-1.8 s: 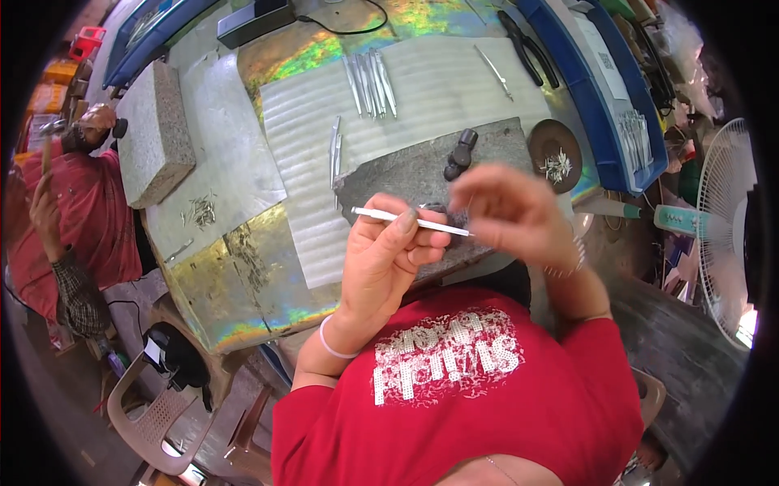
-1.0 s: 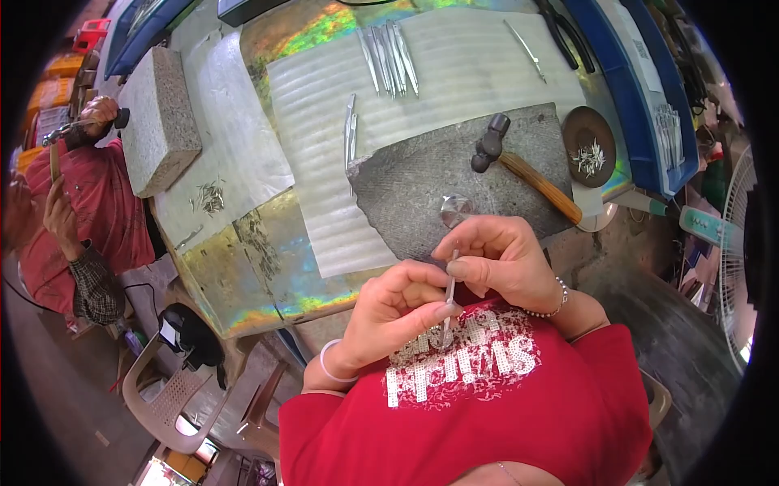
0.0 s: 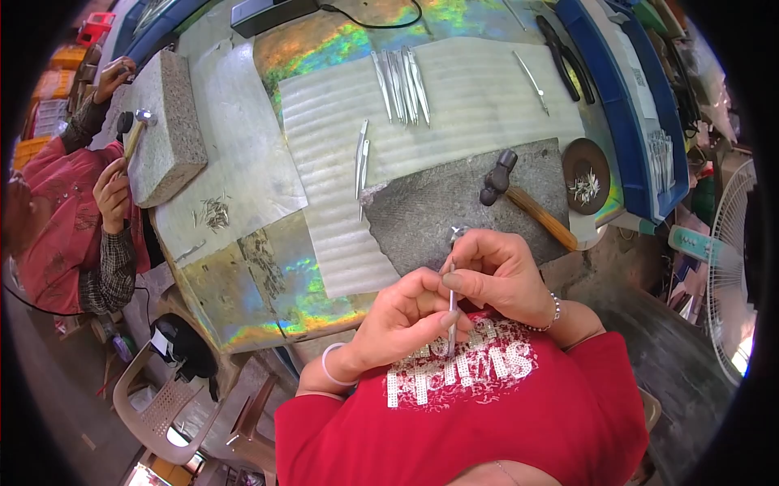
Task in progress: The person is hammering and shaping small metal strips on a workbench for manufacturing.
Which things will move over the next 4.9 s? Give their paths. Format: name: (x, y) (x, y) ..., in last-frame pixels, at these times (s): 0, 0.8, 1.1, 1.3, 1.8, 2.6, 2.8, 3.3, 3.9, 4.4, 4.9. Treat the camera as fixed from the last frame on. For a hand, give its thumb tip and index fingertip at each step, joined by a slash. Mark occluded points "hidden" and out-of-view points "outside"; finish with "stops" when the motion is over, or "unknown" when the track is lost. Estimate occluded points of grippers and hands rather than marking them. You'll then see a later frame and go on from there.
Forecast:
silver metal strip: (453, 307) (455, 310) (462, 307) (466, 305) (469, 302) (481, 301) (486, 299) (486, 293) (486, 288) (485, 291) (479, 290)
left hand: (450, 316)/(454, 296) (454, 315)/(455, 295) (460, 312)/(462, 294) (462, 312)/(465, 289) (465, 313)/(464, 244) (470, 316)/(477, 246) (474, 314)/(481, 247) (478, 309)/(484, 249) (477, 305)/(482, 247) stops
right hand: (453, 280)/(448, 273) (452, 272)/(442, 269) (459, 271)/(447, 267) (467, 270)/(449, 265) (470, 270)/(451, 239) (485, 272)/(469, 243) (488, 269)/(473, 244) (490, 259)/(475, 242) (489, 254)/(473, 239) (489, 256)/(472, 237) (533, 220)/(525, 192)

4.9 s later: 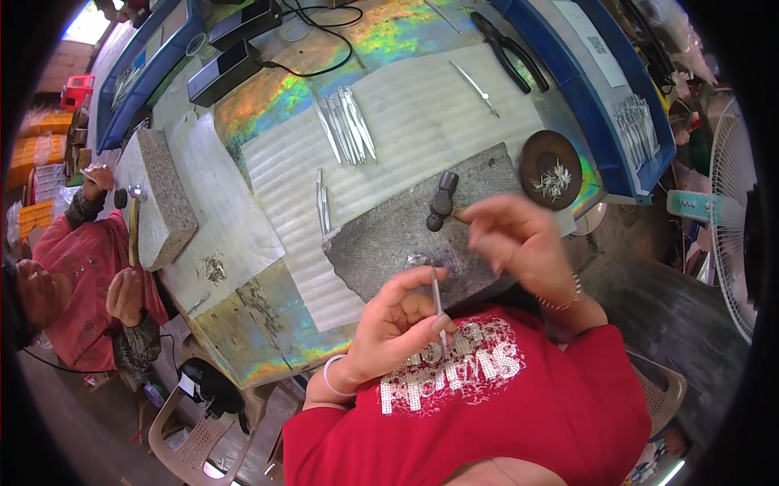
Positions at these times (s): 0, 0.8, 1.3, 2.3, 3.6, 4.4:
silver metal strip: (439, 312) (447, 305) (445, 309) (442, 306) (478, 316) (485, 311)
black pliers: (508, 50) (503, 41) (514, 53) (573, 44) (513, 305) (507, 309)
left hand: (438, 323)/(437, 271) (448, 312)/(448, 262) (446, 316)/(447, 268) (442, 313)/(449, 269) (471, 322)/(490, 307) (482, 314)/(486, 320)
right hand: (481, 238)/(470, 211) (504, 56)/(517, 54) (512, 47)/(509, 60) (629, 86)/(554, 39) (525, 356)/(499, 345) (504, 334)/(508, 297)

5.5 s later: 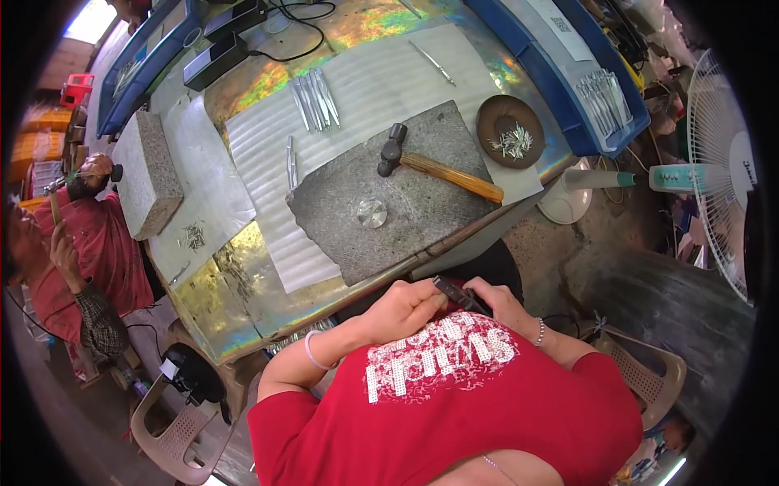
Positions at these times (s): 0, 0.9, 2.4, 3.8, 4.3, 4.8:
silver metal strip: hidden hidden (332, 250) (283, 267) (295, 252) (303, 239)
black pliers: (460, 295) (455, 287) (462, 21) (483, 44) stops
wooden-handled ball-peen hammer: (430, 166) (430, 166) (430, 166) (426, 166) (553, 140) (505, 121)
left hand: (441, 301)/(442, 302) (425, 294)/(426, 286) (332, 251)/(340, 238) (306, 271)/(331, 235) (322, 249)/(341, 236) (334, 245)/(331, 221)
right hand: (458, 325)/(466, 297) (454, 314)/(463, 288) (472, 28)/(486, 20) (447, 187)/(439, 161) (531, 144)/(532, 140) (507, 132)/(517, 130)

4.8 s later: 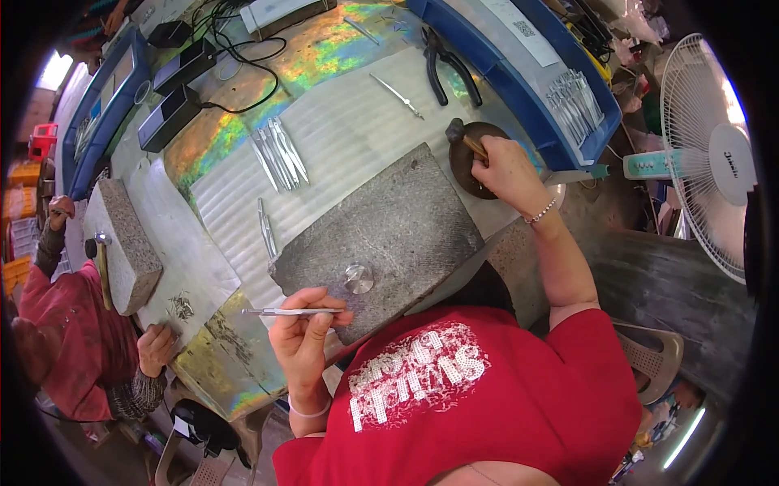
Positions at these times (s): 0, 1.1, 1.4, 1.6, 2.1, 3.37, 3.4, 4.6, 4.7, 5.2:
silver metal strip: (293, 312) (299, 307) (300, 309) (312, 305) (319, 299) (287, 311) (288, 312) (313, 311) stops
wooden-handled ball-peen hammer: (476, 147) (474, 182) (449, 207) (424, 251) (404, 272) (374, 269) (370, 268) (402, 248) stops
tiny metal pin: hidden (444, 213) (415, 250) (389, 295) (370, 308) hidden hidden hidden hidden hidden
left hand: (326, 314)/(317, 289) (326, 312)/(322, 290) (328, 312)/(328, 291) (332, 305)/(344, 289) (331, 305)/(343, 290) (304, 313)/(311, 305) (303, 313)/(311, 305) (340, 293)/(347, 287) stops
right hand: (480, 159)/(489, 155) (455, 215)/(448, 201) (427, 249)/(426, 229) (404, 294)/(399, 276) (384, 313)/(377, 296) (383, 293)/(369, 258) (379, 292)/(363, 258) (394, 275)/(389, 257) stops

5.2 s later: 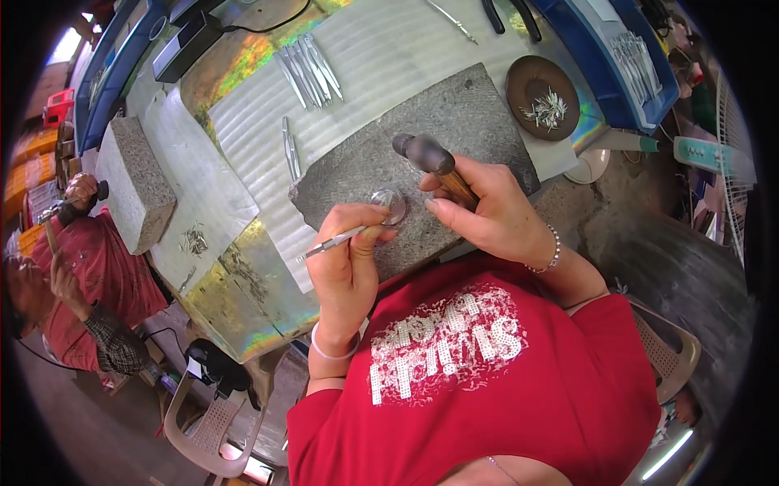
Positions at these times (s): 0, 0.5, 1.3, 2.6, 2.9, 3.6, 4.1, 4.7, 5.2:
silver metal strip: (338, 239) (378, 260) (392, 239) (406, 226) (407, 225) (408, 224) (287, 228) (309, 210) (335, 241)
wooden-handled ball-peen hammer: (448, 177) (445, 176) (400, 303) (477, 290) (462, 291) (619, 470) (472, 144) (451, 147) (451, 147)
silver compass leg with screw: (450, 18) (450, 18) (450, 18) (450, 18) (450, 18) (450, 18) (450, 18) (450, 18) outside
left hand: (372, 221)/(380, 217) (382, 232)/(390, 219) (421, 259)/(398, 208) (394, 225)/(400, 218) unknown
right hand: (436, 206)/(436, 187) (436, 207)/(430, 180) (405, 299)/(390, 280) (522, 304)/(486, 271) (513, 307)/(472, 271) (550, 354)/(529, 323) (504, 178)/(479, 130) (477, 48)/(470, 25) (465, 9)/(466, 5)

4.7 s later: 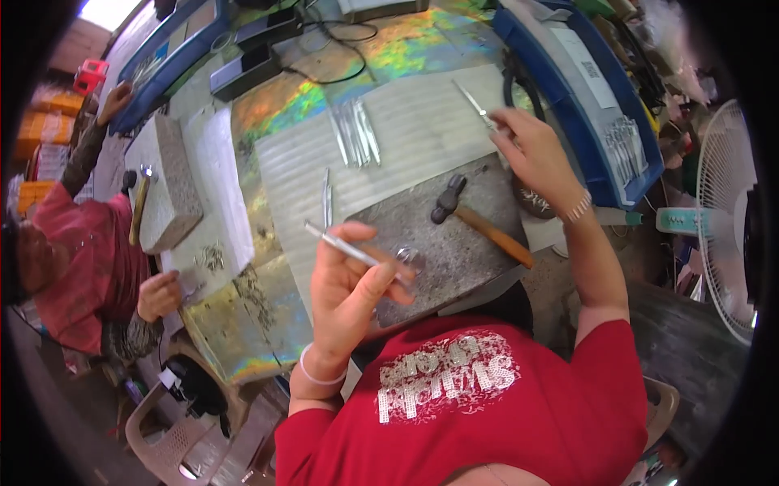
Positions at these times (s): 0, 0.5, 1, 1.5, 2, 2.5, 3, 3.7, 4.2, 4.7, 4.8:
silver metal strip: (357, 253) (372, 281) (423, 277) (431, 290) (442, 289) (431, 315) (437, 301) (442, 307) (451, 311) (410, 302) (406, 301)
silver compass leg with screw: (476, 104) (493, 92) (455, 289) (440, 287) (448, 290) (437, 301) (442, 299) (450, 304) (457, 309) (518, 133) (504, 119)
left hand: (380, 266)/(369, 232) (375, 280)/(387, 263) (421, 288)/(425, 262) (427, 300)/(428, 286) (434, 306)/(431, 291) (441, 298)/(435, 297) (445, 286)/(440, 285) (451, 287)/(441, 290) (455, 297)/(448, 297) (413, 298)/(404, 282) (407, 295)/(397, 281)
right hand: (499, 140)/(496, 119) (495, 105)/(496, 100) (458, 281)/(450, 274) (442, 297)/(440, 284) (438, 302)/(442, 284) (440, 276)/(449, 277) (438, 246)/(450, 254) (447, 249)/(457, 261) (454, 258)/(461, 270) (500, 96)/(501, 105) (484, 90)/(490, 97)

